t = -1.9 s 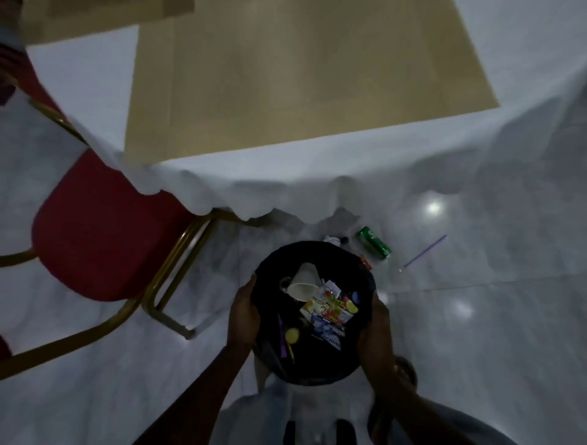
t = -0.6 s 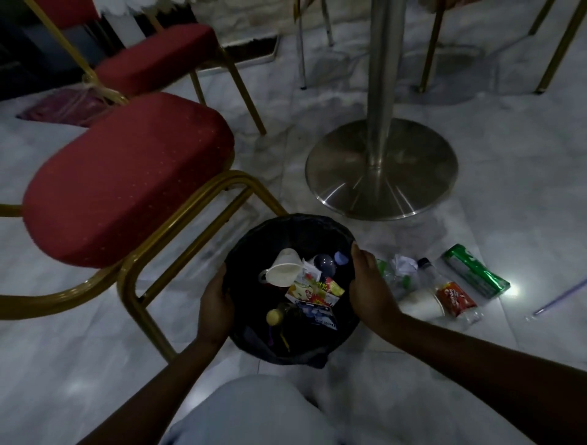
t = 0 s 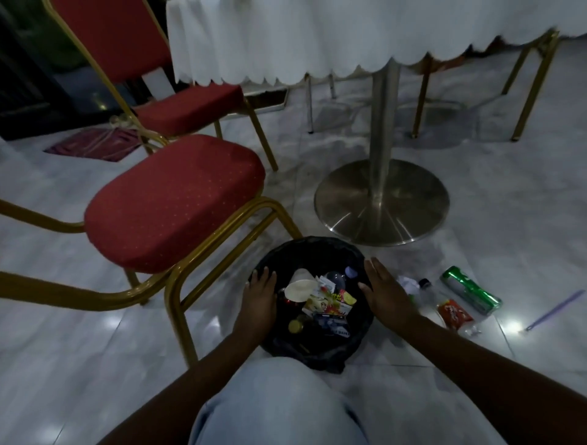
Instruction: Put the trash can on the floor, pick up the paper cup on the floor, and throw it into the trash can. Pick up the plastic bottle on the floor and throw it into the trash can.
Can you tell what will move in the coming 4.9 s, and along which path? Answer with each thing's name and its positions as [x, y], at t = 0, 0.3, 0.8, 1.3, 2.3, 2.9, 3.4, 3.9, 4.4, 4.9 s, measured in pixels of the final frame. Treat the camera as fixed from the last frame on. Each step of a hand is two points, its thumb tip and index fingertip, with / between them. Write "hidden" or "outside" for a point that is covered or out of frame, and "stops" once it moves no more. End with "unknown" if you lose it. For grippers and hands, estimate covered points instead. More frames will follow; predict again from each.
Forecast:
white paper cup: [421, 323] [421, 323] [421, 323] [421, 323] [462, 300] [318, 248] [299, 290] [285, 304] stops
white paper cup with thick rim: hidden [462, 365] [462, 365] [467, 360] [479, 350] [356, 288] [322, 323] [327, 327] stops
left hand: [275, 295]/[272, 279] [336, 264]/[329, 247] [478, 268]/[479, 240] [434, 342]/[430, 332] [447, 320]/[456, 289] [306, 268]/[314, 231] [291, 307]/[290, 273] [326, 247]/[324, 212] [489, 275]/[493, 237] [422, 337]/[413, 305]
right hand: [362, 283]/[366, 258] [401, 300]/[408, 272] [506, 313]/[524, 273] [473, 376]/[484, 327] [478, 367]/[494, 341] [363, 320]/[362, 276] [343, 346]/[325, 314] [441, 341]/[442, 289] [499, 326]/[528, 279] [449, 335]/[460, 297]

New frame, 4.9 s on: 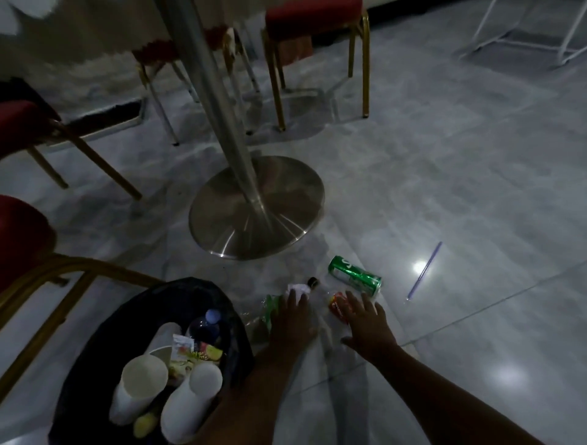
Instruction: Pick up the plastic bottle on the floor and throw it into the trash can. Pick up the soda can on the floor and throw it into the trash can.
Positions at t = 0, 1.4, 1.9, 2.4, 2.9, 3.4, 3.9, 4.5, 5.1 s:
clear plastic bottle with green label: [269, 312] [250, 283] [123, 363] [148, 376] [148, 371] stops
clear plastic bottle with red label: [338, 304] [331, 289] [195, 339] [192, 347] [199, 344] stops
green soda can: [355, 275] [355, 275] [355, 275] [355, 275] [355, 275] [355, 275] [355, 275] [347, 276] [245, 251]
crumpled white paper: [298, 292] [298, 292] [298, 292] [298, 292] [298, 292] hidden hidden hidden [194, 252]
left hand: [317, 351]/[304, 315] [233, 313]/[248, 280] [105, 418]/[131, 378] [114, 430]/[137, 391] [191, 356]/[201, 297] [318, 306]/[312, 272] [313, 302]/[315, 275] [316, 297]/[319, 280] [174, 270]/[183, 243]
right hand: [340, 338]/[341, 293] [348, 343]/[335, 296] [206, 381]/[188, 347] [207, 402]/[200, 344] [308, 338]/[311, 273] [364, 331]/[374, 279] [355, 300]/[351, 263] [360, 293]/[360, 267] [271, 291]/[262, 247]

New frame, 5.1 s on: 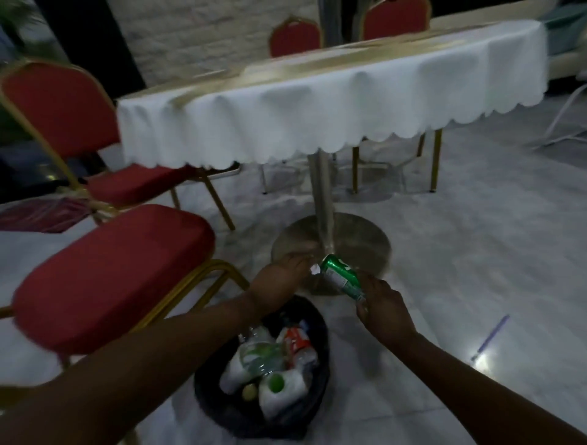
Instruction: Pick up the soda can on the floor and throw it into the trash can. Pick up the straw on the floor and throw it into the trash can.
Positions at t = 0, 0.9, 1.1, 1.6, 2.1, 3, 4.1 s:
green soda can: [343, 277] [270, 334] stops
crumpled white paper: [315, 269] hidden hidden [224, 354] stops
purple straw: [491, 337] [491, 337] [491, 337] [491, 337] [491, 337] [454, 329] hidden
left hand: [302, 278]/[311, 261] [243, 345]/[241, 329] [284, 322]/[281, 309] [428, 321]/[418, 307] [438, 362]/[429, 354] [433, 355]/[427, 341] [237, 335]/[238, 323]
right hand: [361, 310]/[359, 276] [290, 347]/[301, 323] [346, 337]/[350, 310] [463, 380]/[472, 356] [457, 352]/[473, 339] [463, 362]/[458, 347] [262, 364]/[257, 365]

